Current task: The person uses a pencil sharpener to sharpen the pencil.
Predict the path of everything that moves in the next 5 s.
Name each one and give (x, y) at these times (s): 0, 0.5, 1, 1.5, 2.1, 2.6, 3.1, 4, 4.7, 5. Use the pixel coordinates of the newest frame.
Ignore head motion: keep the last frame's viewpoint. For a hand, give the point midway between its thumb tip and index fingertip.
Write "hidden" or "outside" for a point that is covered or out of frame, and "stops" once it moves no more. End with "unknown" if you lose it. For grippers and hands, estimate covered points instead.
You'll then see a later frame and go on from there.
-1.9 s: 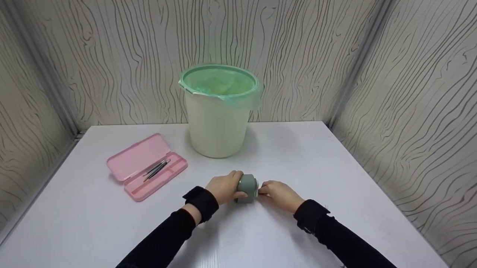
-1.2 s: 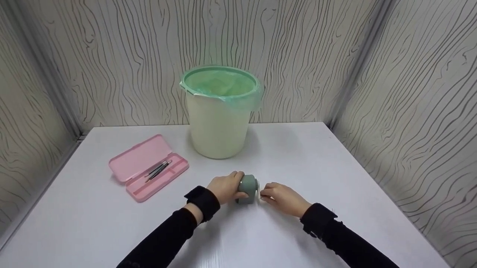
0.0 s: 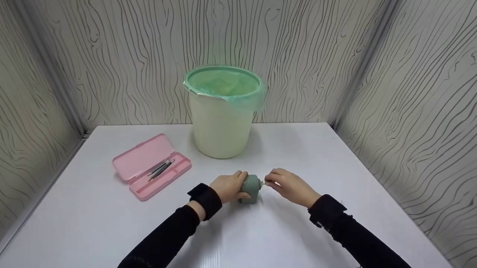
right hand: (272, 191) (270, 181) (269, 180) (270, 180) (270, 189) (269, 201) (271, 205) (273, 187) (269, 186) (271, 195)

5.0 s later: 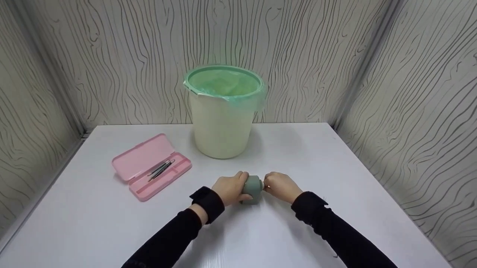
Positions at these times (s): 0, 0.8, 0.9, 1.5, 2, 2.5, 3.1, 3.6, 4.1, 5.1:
right hand: (272, 196) (271, 204) (271, 206) (274, 197) (271, 182) (270, 188) (271, 203) (274, 205) (275, 191) (271, 198)

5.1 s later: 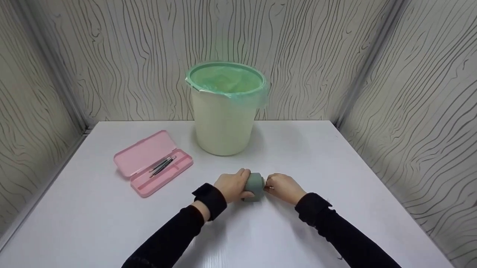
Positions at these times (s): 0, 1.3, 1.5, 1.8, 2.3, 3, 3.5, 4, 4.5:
left hand: (257, 191) (264, 188) (264, 188) (264, 187) (243, 188) (238, 189) stops

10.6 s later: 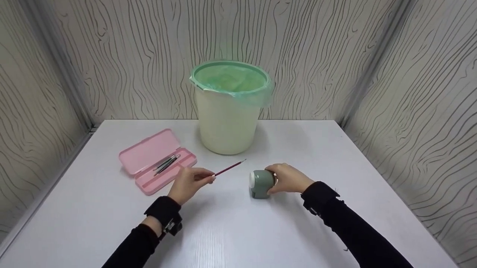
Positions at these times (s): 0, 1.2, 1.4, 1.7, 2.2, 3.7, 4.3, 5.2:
red pencil: (227, 169) (244, 158) (245, 159) (244, 160) (234, 166) (208, 176) (186, 167) (170, 163)
left hand: (221, 185) (240, 176) (241, 178) (240, 179) (236, 178) (200, 188) (159, 187) (158, 189)
right hand: (272, 191) (244, 172) (243, 172) (242, 173) (240, 179) (224, 178) (205, 168) (192, 164)

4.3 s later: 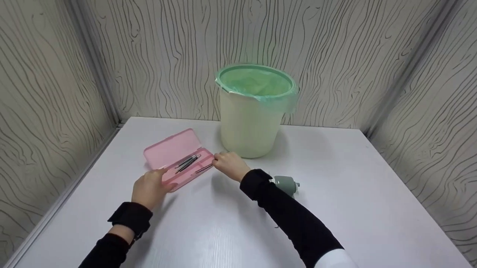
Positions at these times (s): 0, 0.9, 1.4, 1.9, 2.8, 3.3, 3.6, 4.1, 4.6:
red pencil: (206, 167) (190, 162) (186, 161) stops
left hand: (179, 185) (178, 187) (178, 185) (178, 188) (178, 188) (178, 188) (178, 189) (180, 188) (210, 189)
right hand: (224, 169) (212, 165) (211, 163) (206, 161) (201, 163) (204, 162) (206, 162) (222, 172) (257, 178)

